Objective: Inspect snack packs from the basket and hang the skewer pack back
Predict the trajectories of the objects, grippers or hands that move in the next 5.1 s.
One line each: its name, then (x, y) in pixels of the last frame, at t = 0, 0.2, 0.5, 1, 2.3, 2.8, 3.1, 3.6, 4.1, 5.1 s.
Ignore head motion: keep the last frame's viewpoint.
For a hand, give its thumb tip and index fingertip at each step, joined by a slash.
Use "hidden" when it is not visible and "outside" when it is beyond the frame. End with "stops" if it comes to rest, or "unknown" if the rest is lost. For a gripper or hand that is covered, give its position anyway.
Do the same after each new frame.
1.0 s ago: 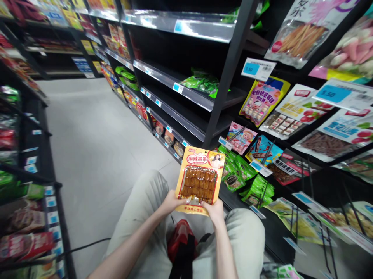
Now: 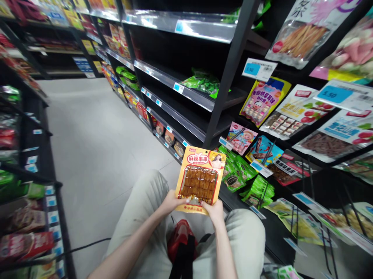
yellow spicy skewer snack pack: (199, 181) (199, 180) (200, 180) (182, 179) (193, 191) stops
left hand: (189, 204)/(189, 197) (189, 204)/(189, 197) (189, 199)/(188, 190) (185, 194)/(188, 187) (184, 201)/(191, 191) (184, 201)/(191, 191) (184, 201)/(191, 191) (185, 201)/(191, 190) (185, 198)/(189, 186) (185, 196)/(189, 189)
right hand: (201, 202)/(202, 200) (202, 202)/(203, 200) (201, 200)/(202, 199) (179, 209)/(182, 196) (202, 204)/(201, 198) (202, 204)/(201, 198) (202, 204)/(202, 199) (202, 203)/(202, 198) (197, 211)/(202, 195) (194, 210)/(194, 204)

